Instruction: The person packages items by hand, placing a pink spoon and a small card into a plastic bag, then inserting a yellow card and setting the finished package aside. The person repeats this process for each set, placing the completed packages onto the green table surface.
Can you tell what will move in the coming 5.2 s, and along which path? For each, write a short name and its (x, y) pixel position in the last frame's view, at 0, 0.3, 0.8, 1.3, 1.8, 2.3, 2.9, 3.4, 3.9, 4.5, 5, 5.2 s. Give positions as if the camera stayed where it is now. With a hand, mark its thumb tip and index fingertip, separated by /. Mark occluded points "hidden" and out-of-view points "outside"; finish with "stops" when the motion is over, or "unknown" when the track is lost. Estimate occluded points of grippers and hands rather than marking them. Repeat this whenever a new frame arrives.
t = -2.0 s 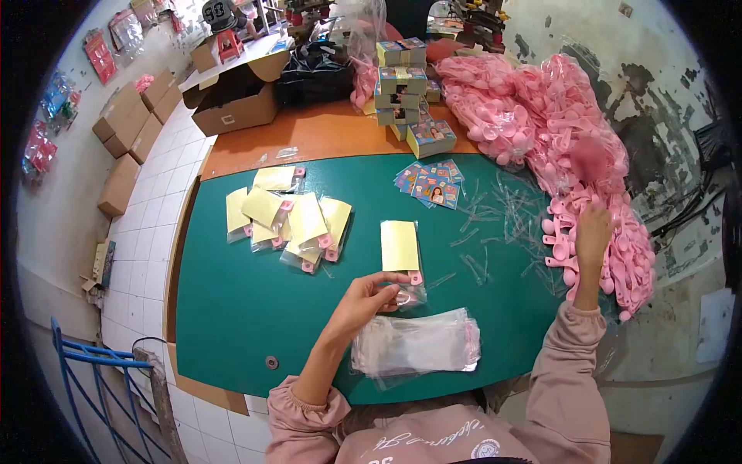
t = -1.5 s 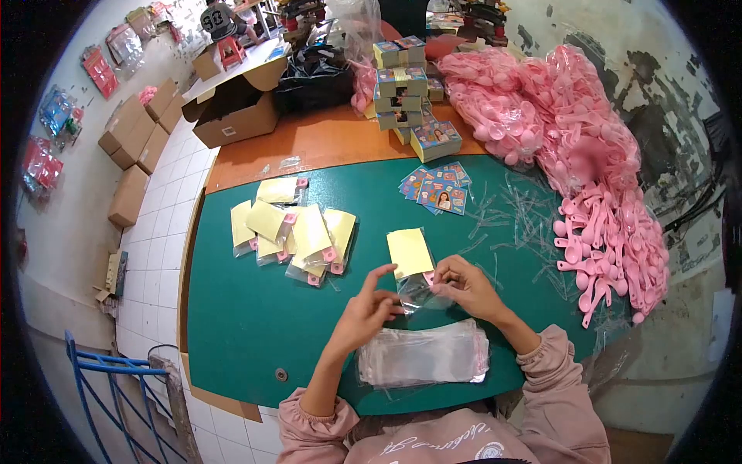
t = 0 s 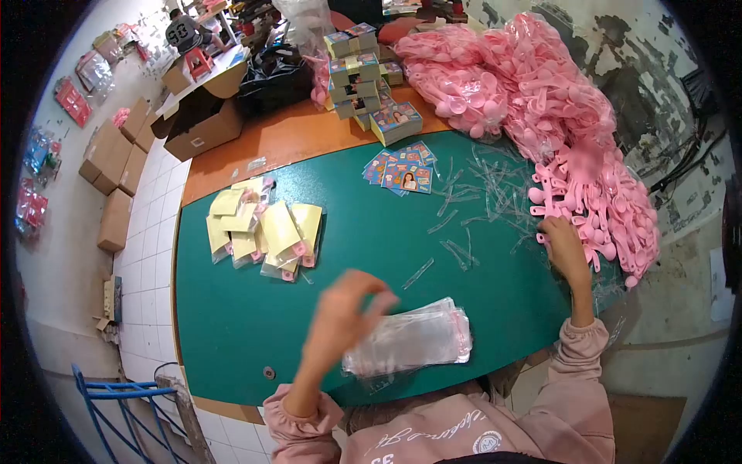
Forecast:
pink plastic spoon: (552, 213) (536, 209) (443, 255) (417, 281) (406, 306) (333, 252) (364, 265) (370, 278) (374, 281) (394, 281) (395, 268) (405, 269)
clear plastic bag: hidden (411, 334) (407, 299) (405, 291) (406, 295) (336, 228) (371, 242) (380, 264) (383, 266) (400, 267) (405, 255) (409, 256)
picture card with yellow back: (414, 179) (414, 179) (414, 179) (414, 179) (414, 179) (414, 179) (413, 183) (409, 229) (416, 233) (413, 254) (408, 248) (406, 252)
left hand: (377, 299)/(373, 286) (422, 317)/(418, 304) (409, 289)/(403, 272) (404, 279)/(409, 262) (409, 268)/(426, 275) (309, 230)/(342, 227) (358, 217)/(376, 225) (379, 233)/(388, 244) (386, 236)/(394, 238) (404, 250)/(396, 215) (375, 268)/(363, 232) (374, 272)/(362, 236)
right hand: (549, 239)/(544, 226) (549, 235)/(547, 224) (466, 235)/(473, 222) (430, 254)/(444, 233) (436, 266)/(439, 262) (462, 177)/(460, 158) (434, 182)/(424, 166) (439, 212)/(422, 202) (443, 221)/(428, 210) (419, 258)/(416, 245) (430, 250)/(440, 250) (430, 249)/(436, 246)

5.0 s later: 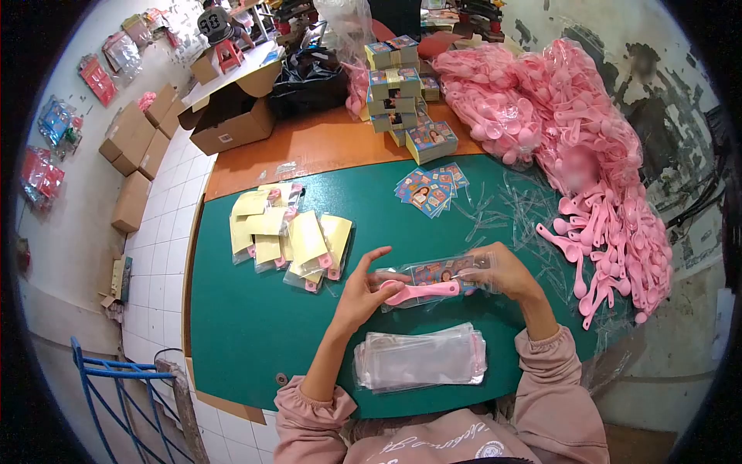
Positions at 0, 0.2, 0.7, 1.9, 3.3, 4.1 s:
pink plastic spoon: (422, 291) (432, 292) (440, 274) (424, 280) (432, 284) hidden
clear plastic bag: (435, 281) (438, 282) (448, 268) (417, 262) (419, 262) (275, 189)
picture card with yellow back: (438, 274) (436, 277) (440, 263) (415, 250) (417, 254) (270, 189)
left hand: (402, 289)/(392, 251) (401, 293)/(391, 255) (405, 290)/(390, 253) (403, 289)/(412, 275) (409, 287)/(402, 283) (424, 327)/(420, 307)
right hand: (458, 276)/(468, 277) (458, 275)/(464, 273) (453, 268)/(458, 259) (497, 268)/(499, 259) (439, 276)/(444, 272) (551, 234)/(550, 222)

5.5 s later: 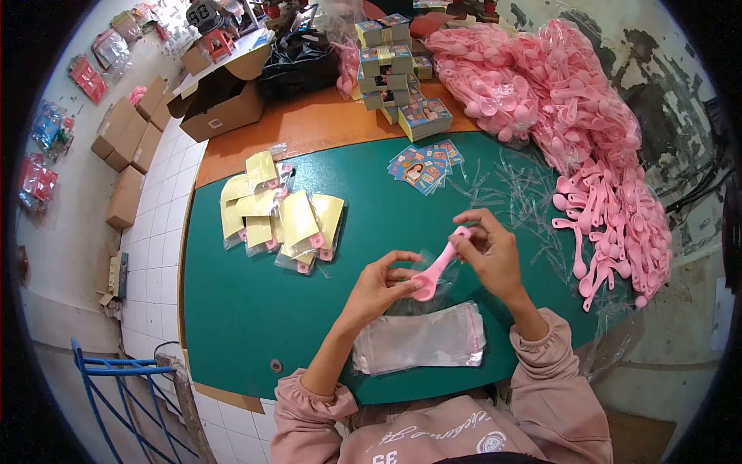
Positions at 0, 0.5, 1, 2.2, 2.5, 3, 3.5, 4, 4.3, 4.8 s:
pink plastic spoon: (441, 264) (395, 276) (362, 264) (412, 293) (402, 296) (417, 267) (417, 268) (429, 254) hidden hidden
clear plastic bag: (422, 288) (401, 272) (379, 255) (426, 281) (419, 278) (427, 260) (427, 259) (412, 235) (410, 236) (407, 241)
picture card with yellow back: hidden hidden (421, 159) (447, 266) (435, 264) (426, 250) (422, 252) (408, 222) (407, 223) (405, 232)
left hand: (419, 282)/(417, 258) (392, 254)/(411, 265) (344, 244)/(374, 237) (429, 259)/(433, 254) (408, 265)/(400, 225) (392, 268)/(394, 248) (394, 269)/(397, 261) (393, 257)/(387, 237) (403, 279)/(392, 246) (402, 279)/(394, 244)
right hand: (455, 238)/(459, 225) (414, 274)/(409, 261) (429, 168)/(434, 153) (454, 258)/(436, 244) (441, 267)/(441, 255) (450, 252)/(455, 249) (447, 252)/(455, 251) (436, 263)/(428, 242) (426, 292)/(420, 276) (413, 300)/(416, 289)

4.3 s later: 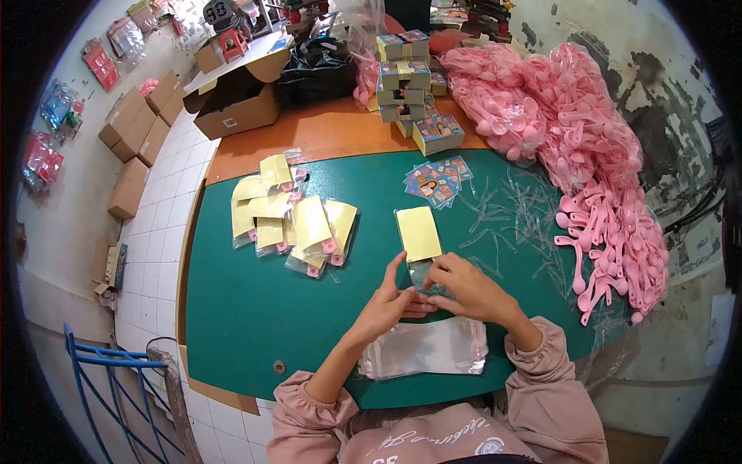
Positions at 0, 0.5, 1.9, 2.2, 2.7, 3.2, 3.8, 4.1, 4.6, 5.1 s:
clear plastic bag: (421, 246) (418, 251) (419, 253) (420, 255) (416, 256) (271, 202) (264, 200) stops
picture card with yellow back: (419, 233) (417, 242) (419, 246) (419, 248) (416, 250) (266, 199) (258, 198) stops
pink plastic spoon: hidden hidden hidden hidden hidden (569, 223) (546, 231) (465, 255) (453, 267) (467, 218)
clear plastic bag: hidden hidden hidden hidden hidden hidden (436, 335) (429, 291) (427, 292) (415, 281)
left hand: (413, 287)/(402, 255) (411, 287)/(405, 253) (418, 288)/(414, 277) (415, 282)/(407, 278) (412, 285)/(405, 273) (339, 261)/(331, 245) (442, 316)/(438, 302) (424, 286)/(417, 273) (425, 285)/(423, 268) (421, 265)/(426, 260)
right hand: (434, 301)/(430, 284) (422, 307)/(425, 297) (444, 275)/(444, 272) (442, 271)/(447, 269) (440, 273)/(439, 257) (559, 243)/(553, 231) (564, 215)/(557, 204) (488, 235)/(490, 223) (472, 250)/(476, 233) (488, 203)/(501, 196)

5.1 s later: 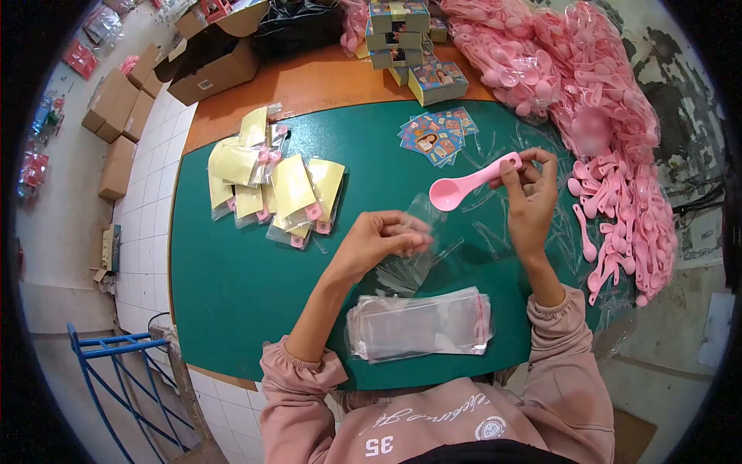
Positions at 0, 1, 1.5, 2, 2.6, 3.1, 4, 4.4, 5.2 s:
pink plastic spoon: (474, 181) (441, 218) (399, 248) (399, 240) (402, 247) (415, 256) (441, 227) hidden hidden
clear plastic bag: (412, 253) (425, 239) (408, 228) (405, 224) (414, 230) (430, 245) (448, 217) (414, 218) (414, 220)
picture card with yellow back: hidden hidden (434, 132) (451, 122) (475, 191) (453, 222) (440, 210) (413, 206) (413, 211)
left hand: (419, 235)/(425, 227) (423, 231)/(435, 232) (401, 196)/(426, 201) (399, 189)/(420, 193) (419, 196)/(435, 206) (441, 210)/(442, 190) (404, 231)/(389, 189) (403, 253)/(390, 223) (407, 257)/(386, 216)
right hand: (501, 165)/(515, 158) (468, 187)/(475, 183) (439, 180)/(428, 162) (466, 138)/(468, 115) (503, 180)/(470, 162) (461, 213)/(452, 198) (464, 211)/(466, 204) (439, 278)/(427, 254) (420, 282)/(418, 272)

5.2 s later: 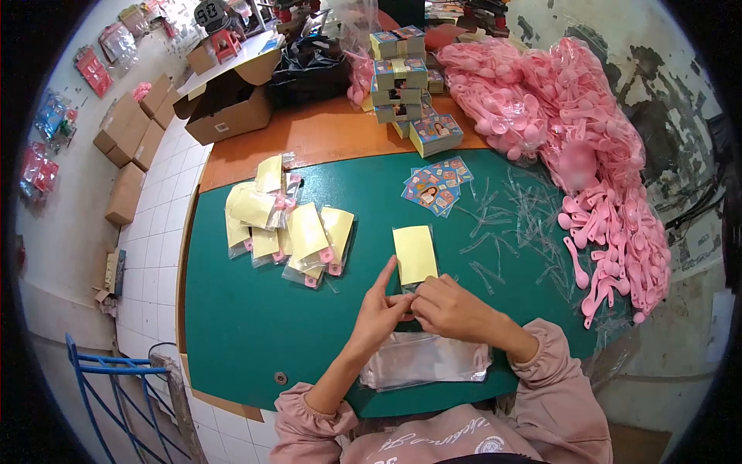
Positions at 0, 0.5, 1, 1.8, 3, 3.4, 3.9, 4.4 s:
clear plastic bag: (416, 262) (418, 251) (418, 251) (412, 249) (336, 250) stops
picture card with yellow back: (415, 254) (413, 237) (416, 241) (409, 242) (339, 247) stops
pink plastic spoon: (576, 263) (576, 263) (576, 263) (576, 263) (588, 236) (557, 231) (486, 245) (474, 240)
clear plastic bag: hidden hidden hidden hidden hidden (432, 348) (431, 291) (427, 291)
left hand: (411, 295)/(391, 259) (410, 280)/(423, 273) (413, 291)/(414, 279) (403, 277)/(392, 276) (434, 275)/(427, 258) (452, 340)/(444, 324) (425, 280)/(418, 267) (427, 279)/(420, 258)
right hand: (422, 317)/(421, 308) (553, 215)/(559, 192) (442, 278)/(443, 272) (434, 271)/(440, 269) (580, 234)/(585, 227) (563, 220)/(563, 209) (501, 217)/(500, 207) (491, 220)/(491, 208)

